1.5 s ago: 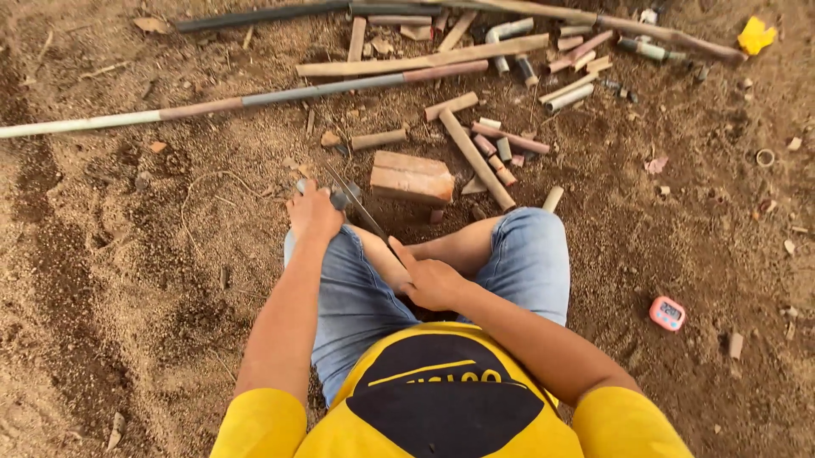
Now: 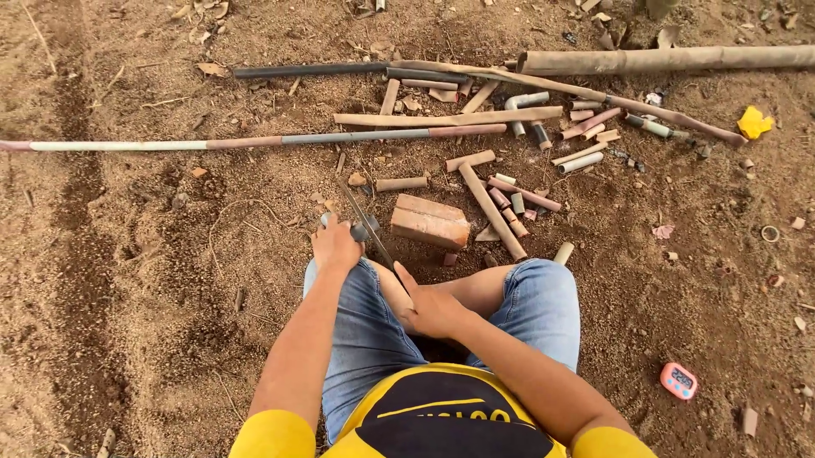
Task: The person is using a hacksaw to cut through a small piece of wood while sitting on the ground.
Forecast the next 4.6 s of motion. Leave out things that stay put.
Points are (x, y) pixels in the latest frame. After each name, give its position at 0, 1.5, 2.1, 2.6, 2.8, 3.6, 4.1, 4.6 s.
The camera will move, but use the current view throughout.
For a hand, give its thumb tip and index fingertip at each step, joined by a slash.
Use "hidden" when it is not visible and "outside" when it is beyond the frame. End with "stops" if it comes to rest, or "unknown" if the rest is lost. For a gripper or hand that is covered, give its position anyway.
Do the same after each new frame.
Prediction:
hacksaw blade with dark handle: (373, 235) (392, 264) (386, 250) (373, 237) (393, 260) (398, 262) (392, 254) (385, 243)
right hand: (405, 314)/(400, 264) (425, 341)/(419, 290) (419, 328)/(413, 277) (406, 312)/(401, 263) (429, 336)/(425, 290) (434, 335)/(430, 286) (428, 330)/(422, 282) (419, 320)/(414, 272)

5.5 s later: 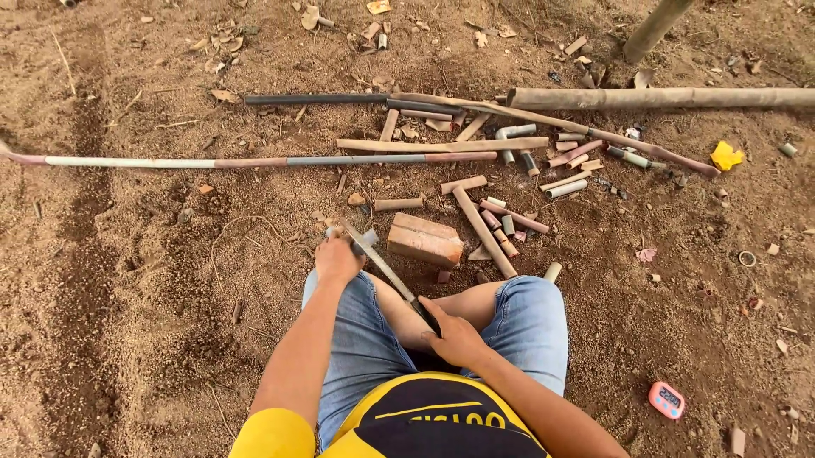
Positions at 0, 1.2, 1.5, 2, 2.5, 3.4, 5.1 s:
hacksaw blade with dark handle: (392, 276) (381, 261) (365, 244) (379, 258) (391, 278) (369, 259) hidden
short gray PVC pipe: (353, 242) (346, 244) (346, 246) (348, 244) (349, 254) (347, 259) (355, 254)
left hand: (361, 257)/(350, 243) (352, 255)/(343, 243) (350, 260)/(344, 249) (347, 258)/(338, 245) (357, 268)/(341, 254) (356, 273)/(341, 261) (356, 264)/(344, 254)
right hand: (427, 334)/(424, 297) (423, 320)/(411, 286) (407, 302)/(395, 264) (422, 317)/(409, 279) (433, 330)/(419, 296) (412, 315)/(399, 279) (408, 305)/(353, 289)

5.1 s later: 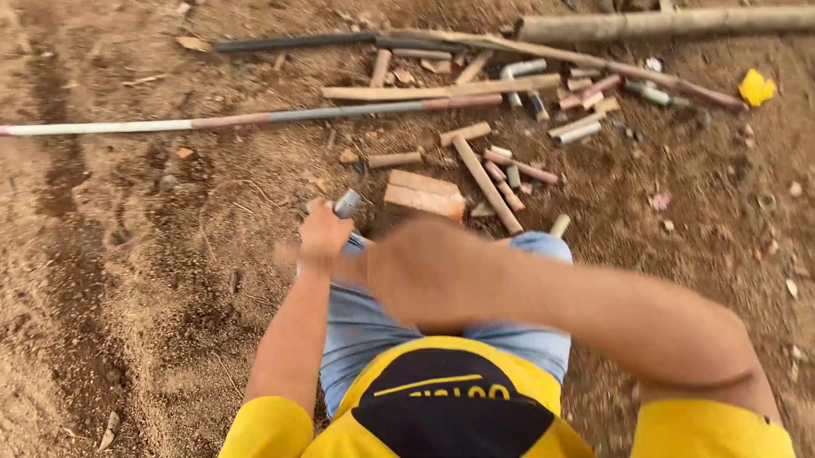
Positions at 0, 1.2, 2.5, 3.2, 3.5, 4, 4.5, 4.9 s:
hacksaw blade with dark handle: hidden (359, 211) (359, 232) (369, 237) (346, 209) (366, 234) (372, 243) (350, 222)
left hand: (343, 220)/(329, 208) (335, 233)/(325, 216) (337, 231)/(330, 224) (336, 233)/(330, 224) (333, 233)/(326, 221) stops
right hand: (394, 290)/(333, 272) (403, 267)/(394, 237) (403, 290)/(384, 254) (414, 296)/(396, 261) (392, 268)/(376, 233) (411, 291)/(397, 257) (413, 301)/(395, 270) (394, 279)/(380, 248)

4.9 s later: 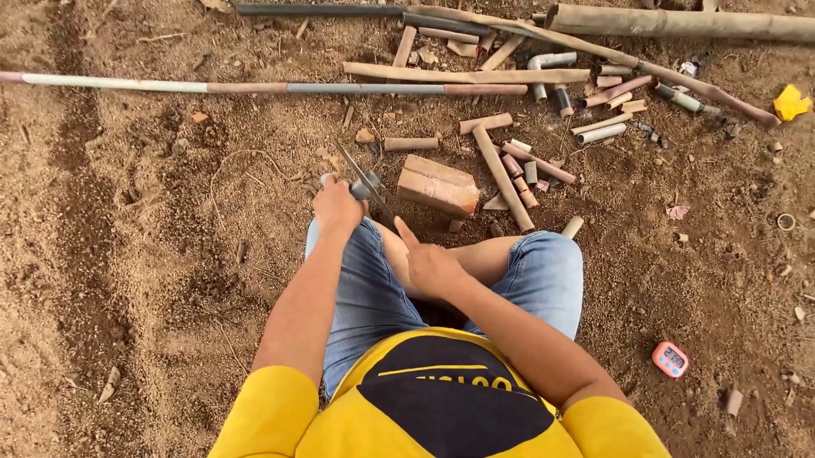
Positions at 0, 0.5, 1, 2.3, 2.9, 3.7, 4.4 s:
hacksaw blade with dark handle: (374, 193) (387, 209) (383, 196) (391, 215) (394, 225) stops
right hand: (414, 252)/(402, 220) (427, 269)/(411, 238) (417, 259)/(409, 221) (428, 281)/(418, 241) (429, 293)/(423, 250) (427, 289)/(418, 246) (435, 291)/(422, 249)

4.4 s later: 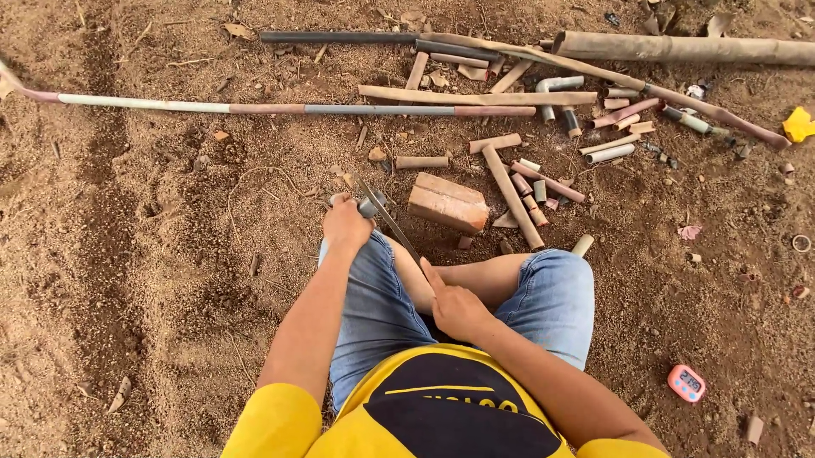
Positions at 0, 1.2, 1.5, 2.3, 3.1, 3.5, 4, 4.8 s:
hacksaw blade with dark handle: (400, 235) (404, 216) (392, 220) (396, 224) (389, 223) (392, 223) (382, 213) (397, 229)
left hand: (368, 222)/(357, 206) (372, 223)/(362, 205) (365, 222)/(361, 204) (374, 229)/(363, 215) (377, 232)/(367, 221) (375, 227)/(367, 216) (373, 228)/(361, 214) (373, 224)/(360, 212)
right hand: (435, 299)/(424, 257) (436, 276)/(435, 240) (432, 280)/(427, 249) (431, 283)/(425, 249) (426, 279)/(415, 245) (430, 287)/(418, 250) (413, 279)/(410, 237) (424, 300)/(422, 253)

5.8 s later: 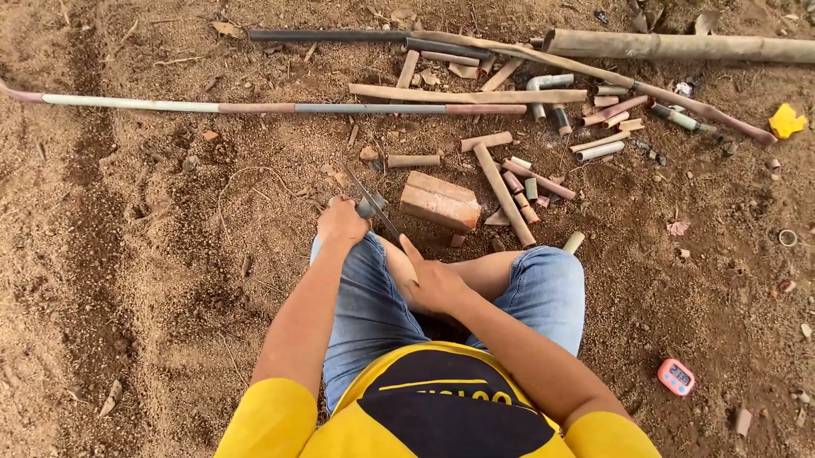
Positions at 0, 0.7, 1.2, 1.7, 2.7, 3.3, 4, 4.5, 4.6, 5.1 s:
hacksaw blade with dark handle: (382, 215) (376, 211) (387, 221) (390, 229) (386, 220) (386, 227) (383, 213) (391, 226) (382, 212) (394, 230)
right hand: (411, 286)/(409, 239) (407, 280)/(405, 234) (419, 297)/(416, 247) (418, 305)/(417, 258) (416, 293)/(413, 244) (418, 296)/(415, 247) (416, 276)/(411, 236) (426, 294)/(416, 249) (415, 276)/(404, 233) (427, 305)/(419, 257)

